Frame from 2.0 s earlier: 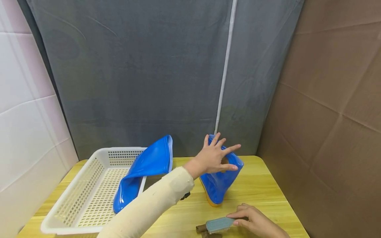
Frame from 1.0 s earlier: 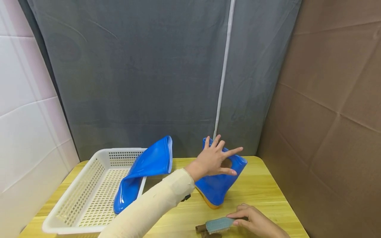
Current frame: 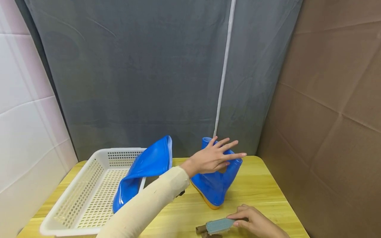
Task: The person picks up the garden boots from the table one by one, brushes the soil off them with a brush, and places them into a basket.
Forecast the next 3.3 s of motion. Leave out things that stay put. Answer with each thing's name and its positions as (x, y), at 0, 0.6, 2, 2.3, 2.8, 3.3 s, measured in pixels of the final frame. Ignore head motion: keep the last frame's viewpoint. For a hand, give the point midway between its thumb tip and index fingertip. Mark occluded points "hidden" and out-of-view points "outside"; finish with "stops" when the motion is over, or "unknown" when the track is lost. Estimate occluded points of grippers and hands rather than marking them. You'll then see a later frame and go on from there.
blue rubber boot: (216, 179) (216, 179) (216, 179) (216, 177) (216, 176) (215, 170)
brown patch of soil: (223, 169) (224, 170) (222, 165) (223, 161) (224, 162) hidden

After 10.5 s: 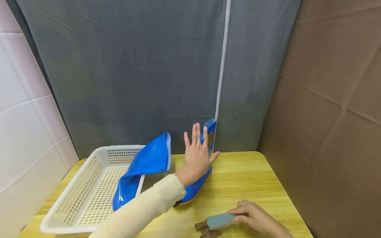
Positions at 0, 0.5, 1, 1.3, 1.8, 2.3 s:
blue rubber boot: (202, 165) (201, 176) stops
left hand: (205, 139) (210, 146) (211, 152) (208, 149) (207, 143) (204, 145)

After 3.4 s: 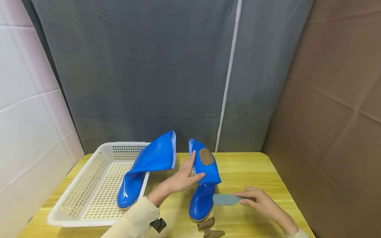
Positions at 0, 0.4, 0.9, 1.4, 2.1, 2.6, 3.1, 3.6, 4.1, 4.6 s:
blue rubber boot: (205, 179) (203, 182) (206, 183) (207, 185) stops
gray-green scrub brush: (230, 199) (227, 189) (217, 156) (214, 165) (216, 162) (214, 181) (209, 167) (212, 161) (214, 167) (215, 185)
brown patch of soil: (207, 157) (202, 162) (205, 169) (207, 174) (207, 174) (204, 174) (205, 177) (206, 175) (204, 178) (205, 179)
left hand: (191, 160) (188, 172) (192, 181) (192, 184) (193, 184) (190, 184) stops
right hand: (228, 197) (225, 187) (215, 157) (212, 165) (213, 162) (211, 176) (207, 166) (210, 162) (212, 167) (212, 178)

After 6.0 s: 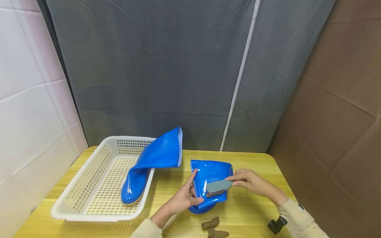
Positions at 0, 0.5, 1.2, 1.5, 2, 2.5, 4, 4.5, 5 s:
blue rubber boot: (210, 184) (211, 183) (209, 181) (208, 175) (208, 172) (210, 172) (208, 170) (214, 168) (219, 169)
gray-green scrub brush: (222, 185) (222, 189) (229, 210) (232, 209) (237, 208) (239, 209) (236, 209) (237, 210) (239, 213)
brown patch of soil: (215, 193) (218, 198) (234, 231) stops
left hand: (192, 181) (193, 180) (193, 171) (195, 155) (198, 135) (210, 138) (204, 149) (205, 166) (201, 172)
right hand: (220, 180) (221, 186) (227, 206) (231, 205) (235, 204) (237, 205) (234, 206) (235, 208) (237, 210)

